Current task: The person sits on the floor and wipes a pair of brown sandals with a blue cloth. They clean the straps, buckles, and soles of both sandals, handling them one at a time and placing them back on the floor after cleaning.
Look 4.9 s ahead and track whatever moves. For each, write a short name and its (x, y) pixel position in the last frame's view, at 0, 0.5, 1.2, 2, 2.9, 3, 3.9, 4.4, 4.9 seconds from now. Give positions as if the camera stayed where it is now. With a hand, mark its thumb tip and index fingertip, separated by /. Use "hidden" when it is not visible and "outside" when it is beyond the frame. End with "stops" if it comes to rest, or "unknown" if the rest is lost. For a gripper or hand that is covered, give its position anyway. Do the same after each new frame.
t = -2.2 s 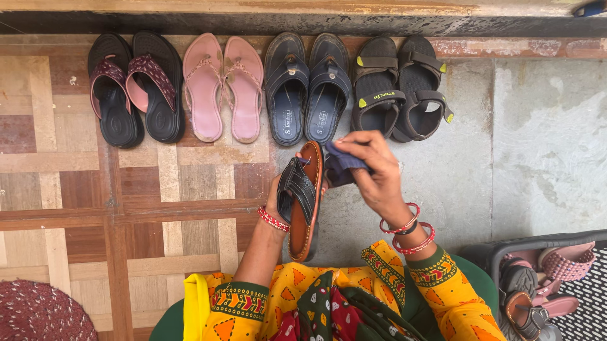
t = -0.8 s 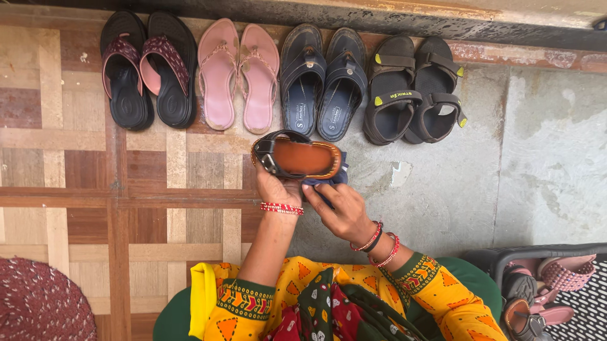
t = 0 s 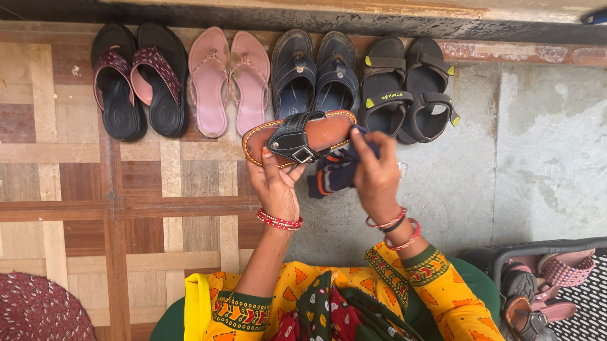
brown sandal with black buckled strap: (300, 137) (309, 143) (312, 155) (318, 161) (317, 154) (318, 155) (304, 161) (304, 144) (320, 159)
blue cloth with orange stripe: (337, 171) (343, 168) (350, 171) (334, 194) (327, 185) (322, 186) (333, 182) (328, 185) (341, 146)
left hand: (266, 150)/(268, 137) (275, 146)/(276, 137) (277, 141)/(284, 134) (290, 149)/(297, 146) (283, 152)/(282, 142) (287, 153)/(284, 145) (276, 149)/(280, 155) (310, 150)/(314, 145) (332, 171)/(326, 147)
right hand: (365, 156)/(352, 130) (365, 155)/(349, 132) (354, 172)/(351, 155) (343, 176)/(338, 160) (338, 186)/(332, 167) (336, 187)/(329, 168) (332, 195)/(325, 168) (315, 184)/(323, 166) (340, 165)/(335, 148)

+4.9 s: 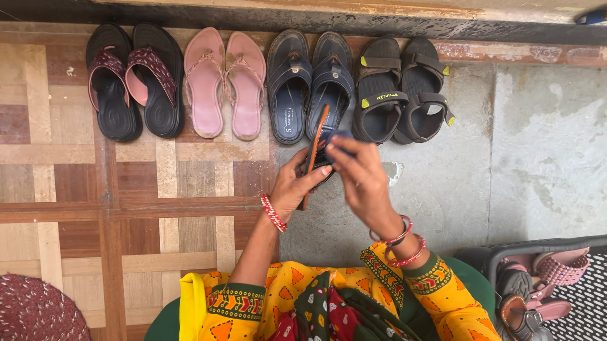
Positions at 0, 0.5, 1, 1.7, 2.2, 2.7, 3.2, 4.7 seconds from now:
brown sandal with black buckled strap: (316, 158) (322, 162) (330, 170) (337, 176) (321, 160) (321, 163) (322, 159) (312, 169)
blue cloth with orange stripe: (336, 145) (342, 146) (353, 158) (361, 164) (367, 148) (348, 159) (345, 185) (321, 188)
left hand: (327, 170)/(321, 147) (329, 179)/(328, 154) (335, 192)/(335, 161) (336, 199)/(342, 169) (321, 170)/(333, 166) (323, 174)/(336, 161) (326, 168)/(330, 154) (275, 147)/(281, 148)
right hand: (335, 164)/(330, 147) (350, 152)/(346, 141) (346, 161)/(350, 151) (363, 150)/(357, 151) (380, 143)/(383, 136) (357, 165)/(348, 151) (352, 167)/(353, 157) (330, 172)/(332, 172)

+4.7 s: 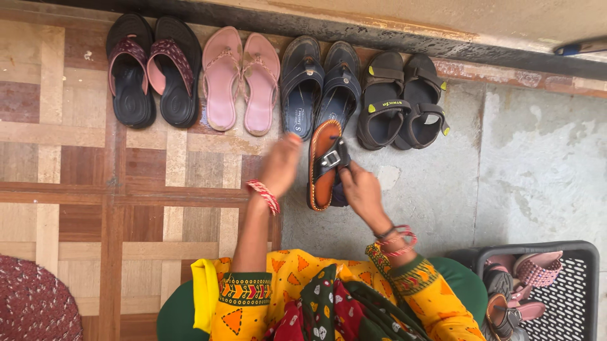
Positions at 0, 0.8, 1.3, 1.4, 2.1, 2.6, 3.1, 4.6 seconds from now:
brown sandal with black buckled strap: (326, 165) (232, 164) (223, 162) stops
brown sandal with black buckled strap: (503, 317) (503, 317) (503, 317) (503, 317) (516, 327) (532, 298) (580, 248) (321, 144)
left hand: (295, 140)/(296, 142) (103, 160)/(121, 143) (119, 154)/(135, 141) (123, 152)/(138, 139) (118, 157)/(133, 143) (123, 150)/(138, 138) (196, 131)/(203, 130) (331, 163)/(315, 149)
right hand: (343, 169)/(344, 169) (243, 166)/(248, 170) (229, 172)/(244, 173) (253, 181)/(258, 185) (537, 319)/(551, 331) (512, 306)/(531, 306) (549, 258)/(553, 262) (353, 200)/(368, 191)

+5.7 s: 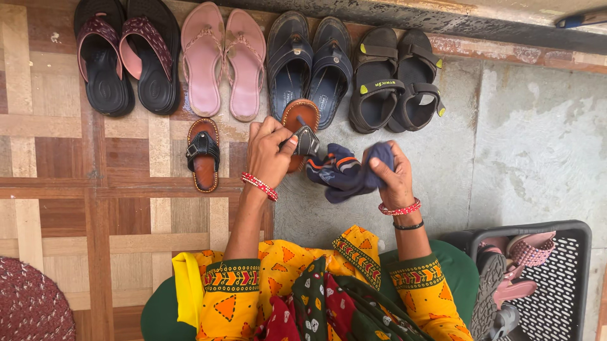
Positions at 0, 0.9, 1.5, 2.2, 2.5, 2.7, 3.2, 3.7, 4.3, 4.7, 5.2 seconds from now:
brown sandal with black buckled strap: (301, 135) (304, 159) (302, 169) (304, 167) (303, 175) (301, 181) (323, 168) (303, 139) (304, 154) (280, 137) (304, 159)
blue cloth with orange stripe: (351, 172) (345, 158) (338, 162) (339, 167) (344, 162) (347, 158) (348, 168) (337, 162) (336, 160) (327, 168) (335, 161)
left hand: (296, 140)/(292, 139) (306, 141)/(299, 155) (309, 148)/(300, 162) (305, 148)/(296, 163) (308, 161)/(299, 170) (314, 165)/(296, 173) (309, 126)/(289, 144) (319, 148)/(309, 150) (320, 146)/(307, 163) (286, 123)/(282, 144) (319, 148)/(307, 162)
right hand: (370, 160)/(374, 152) (326, 182)/(314, 161) (327, 180)/(316, 163) (327, 185)/(316, 167) (337, 175)/(329, 157) (340, 179)/(330, 156) (341, 170)/(344, 156) (330, 169)/(333, 153) (327, 179)/(321, 169) (328, 186)/(311, 171) (333, 181)/(320, 166)

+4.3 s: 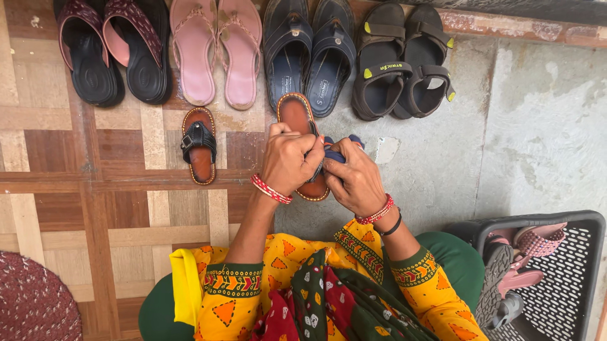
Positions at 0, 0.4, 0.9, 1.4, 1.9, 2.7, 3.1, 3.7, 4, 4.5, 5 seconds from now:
brown sandal with black buckled strap: (304, 147) (278, 129) (304, 153) (275, 133) (308, 151) (308, 134) (323, 128) (314, 133) (308, 145) (305, 143) (305, 140)
blue cloth with orange stripe: (340, 153) (330, 162) (338, 155) (327, 162) (344, 155) (342, 156) (360, 155) (345, 157) (328, 169) (332, 162) (331, 164)
left hand: (322, 139)/(308, 157) (285, 114)/(281, 137) (321, 141)/(308, 156) (285, 117)/(280, 139) (325, 141)/(312, 157) (313, 131)/(312, 136) (339, 153)/(334, 126) (325, 152)/(317, 154) (305, 129)/(304, 153) (291, 121)/(294, 148) (301, 130)/(301, 142)
right hand: (330, 173)/(323, 163) (330, 182)/(312, 166) (336, 176)/(322, 160) (326, 182)/(310, 167) (333, 174)/(329, 162) (329, 160)/(340, 137) (366, 145)/(372, 121) (350, 164)/(337, 140) (329, 164)/(325, 137) (320, 182)/(314, 161) (333, 168)/(324, 154)

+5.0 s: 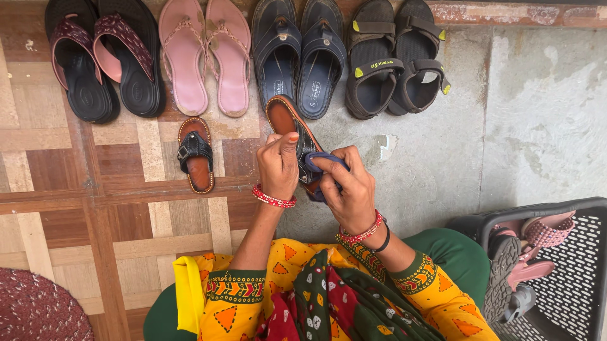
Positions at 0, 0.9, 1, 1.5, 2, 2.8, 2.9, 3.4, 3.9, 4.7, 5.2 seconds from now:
brown sandal with black buckled strap: (298, 145) (304, 151) (304, 152) (282, 152) (299, 160) (302, 156) (306, 158) (311, 164) (310, 163) (305, 162) (302, 162)
blue cloth with orange stripe: (323, 169) (329, 184) (328, 180) (319, 170) (321, 175) (320, 169) (322, 172) (332, 183) (330, 182) (329, 173) (326, 165)
left hand: (293, 136)/(295, 146) (299, 140)/(296, 157) (303, 137)/(297, 156) (280, 128)/(283, 140) (303, 139)/(304, 155) (295, 144)/(302, 159) (300, 145)/(304, 162) (318, 164)/(306, 177) (317, 150)/(311, 167) (317, 150)/(306, 170) (304, 140)/(300, 166)
right hand: (326, 172)/(316, 159) (336, 159)/(324, 150) (336, 164)/(327, 150) (313, 188)/(305, 167) (324, 175)/(315, 161) (322, 180)/(311, 162) (327, 176)/(316, 159) (334, 158)/(323, 145) (337, 164)/(327, 152) (333, 155)/(323, 141) (330, 163)/(318, 149)

